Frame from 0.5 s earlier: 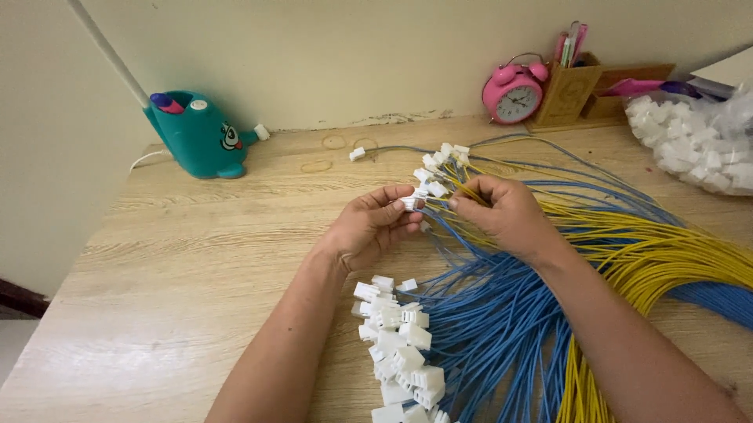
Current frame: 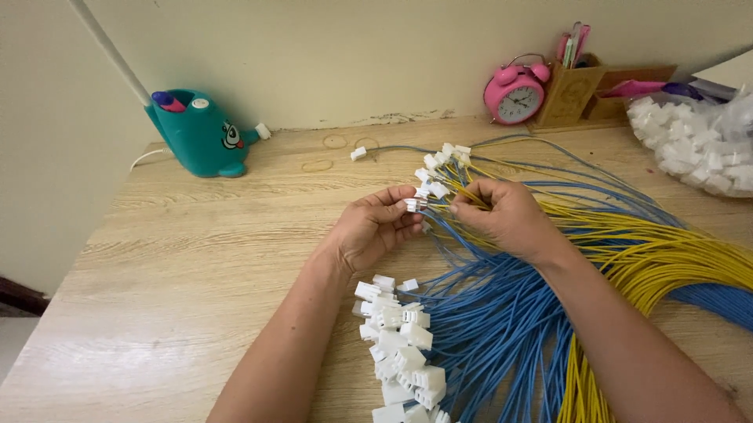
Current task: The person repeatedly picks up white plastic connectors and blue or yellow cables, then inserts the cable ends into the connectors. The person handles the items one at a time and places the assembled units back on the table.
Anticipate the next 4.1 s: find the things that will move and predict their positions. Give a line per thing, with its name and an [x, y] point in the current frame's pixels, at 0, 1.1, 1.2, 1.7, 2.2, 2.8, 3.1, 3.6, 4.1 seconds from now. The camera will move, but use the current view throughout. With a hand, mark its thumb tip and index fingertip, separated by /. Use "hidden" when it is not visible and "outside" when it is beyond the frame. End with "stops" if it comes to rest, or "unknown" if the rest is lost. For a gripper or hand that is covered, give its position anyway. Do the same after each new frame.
white connector with blue cable: [413, 204] [417, 199] [417, 199] [422, 203] [426, 200] [425, 200] [426, 201] [431, 204] [418, 198]
left hand: [407, 205]/[415, 192] [409, 201]/[415, 188] [410, 201]/[416, 188] [418, 204]/[422, 194] [418, 199]/[423, 189] [419, 199]/[422, 189] [422, 201]/[424, 192] [427, 203]/[430, 193] [411, 200]/[412, 191]
right hand: [455, 201]/[456, 210] [453, 207]/[457, 212] [452, 208]/[456, 211] [448, 208]/[450, 213] [452, 206]/[448, 207] [451, 206]/[446, 212] [450, 204]/[445, 207] [448, 210]/[447, 212] [439, 199]/[431, 207]

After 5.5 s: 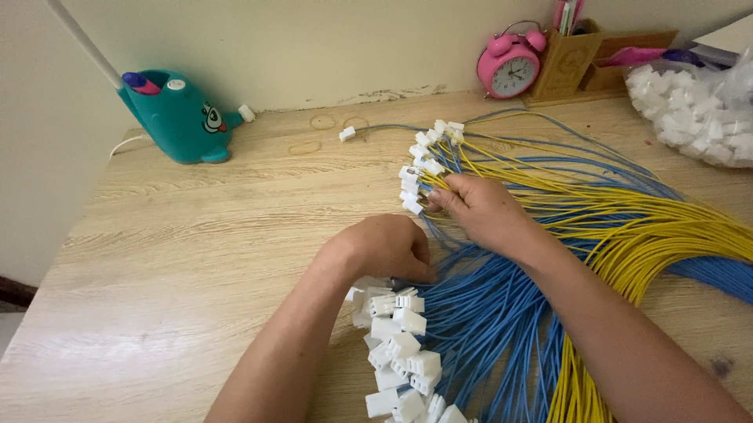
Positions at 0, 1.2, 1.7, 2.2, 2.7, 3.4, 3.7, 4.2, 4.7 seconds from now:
white connector with blue cable: [398, 283] hidden [413, 189] [409, 191] [408, 179] stops
left hand: [433, 277]/[429, 266] [422, 175]/[420, 174] [414, 172]/[419, 178] [405, 186]/[414, 175] [408, 181]/[403, 165] [406, 184]/[413, 169] stops
right hand: [432, 184]/[442, 209] [438, 192]/[443, 199] [450, 177]/[452, 185] [454, 173]/[455, 182] [448, 177]/[449, 189] [446, 181]/[451, 188] [446, 185]/[447, 188] [444, 188]/[450, 190] [446, 189]/[453, 193]

